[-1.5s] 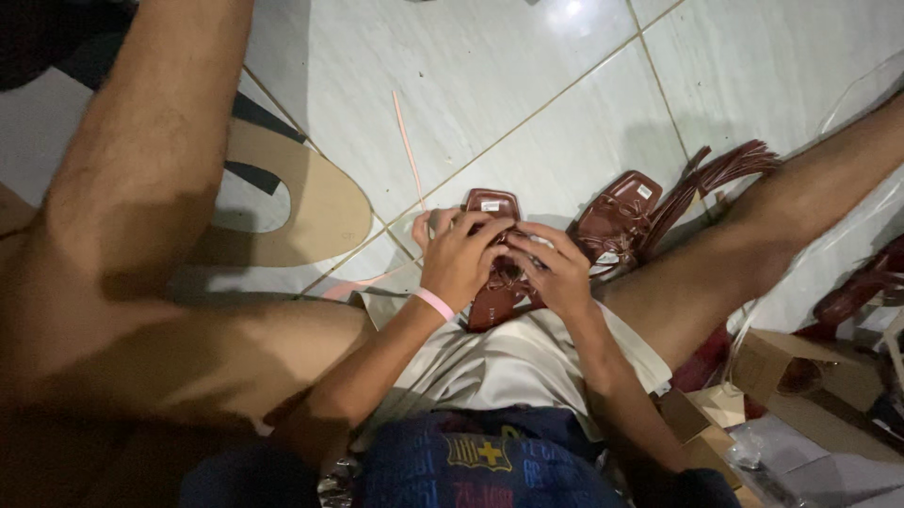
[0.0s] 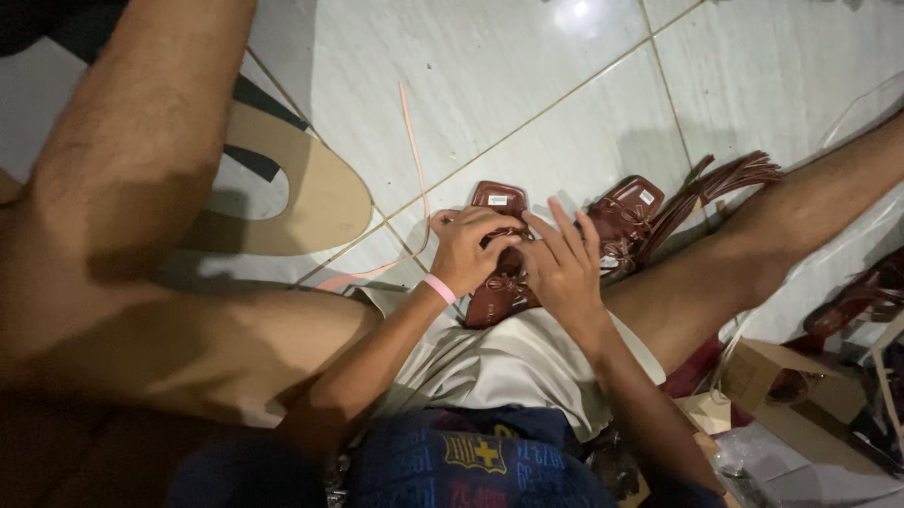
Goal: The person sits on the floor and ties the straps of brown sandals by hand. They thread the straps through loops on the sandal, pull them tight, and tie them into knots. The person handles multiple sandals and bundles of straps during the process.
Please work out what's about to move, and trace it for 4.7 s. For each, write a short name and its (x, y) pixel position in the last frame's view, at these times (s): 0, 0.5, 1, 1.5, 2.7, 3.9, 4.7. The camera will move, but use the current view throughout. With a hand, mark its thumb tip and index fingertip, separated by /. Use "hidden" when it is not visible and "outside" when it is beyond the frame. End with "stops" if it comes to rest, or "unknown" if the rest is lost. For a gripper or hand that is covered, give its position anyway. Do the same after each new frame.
left hand: (514, 238)/(515, 229) (512, 241)/(514, 227) (501, 245)/(517, 206) (523, 239)/(512, 227) (511, 244)/(505, 224) (515, 252)/(508, 224) (499, 249)/(493, 238)
right hand: (526, 243)/(525, 241) (525, 254)/(526, 245) (533, 237)/(524, 215) (532, 225)/(523, 214) (529, 219)/(523, 209) (515, 249)/(518, 224) (521, 247)/(522, 233)

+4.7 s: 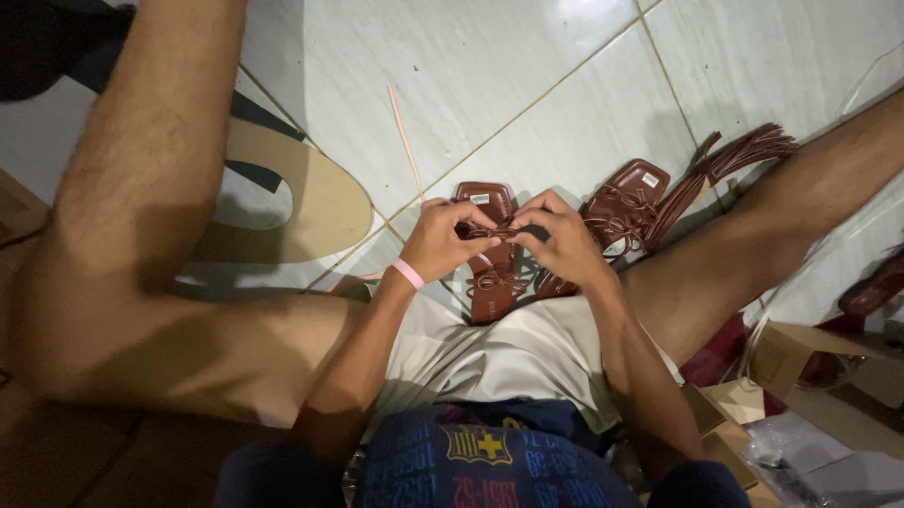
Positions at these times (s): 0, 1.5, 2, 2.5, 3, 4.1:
brown strappy sandal: (489, 253) (492, 250) (496, 250) (491, 228) (473, 130) (523, 172)
brown strappy sandal: (612, 223) (612, 223) (612, 223) (612, 223) (658, 219) (617, 169)
left hand: (493, 243)/(486, 232) (476, 217)/(485, 191) (512, 213)/(505, 209) (479, 225)/(479, 189) (428, 132)/(403, 105) (508, 166)/(493, 113)
right hand: (516, 240)/(516, 225) (528, 225)/(526, 211) (516, 230)/(521, 223) (617, 194)/(648, 160) (647, 225)/(687, 202) (631, 173)/(657, 158)

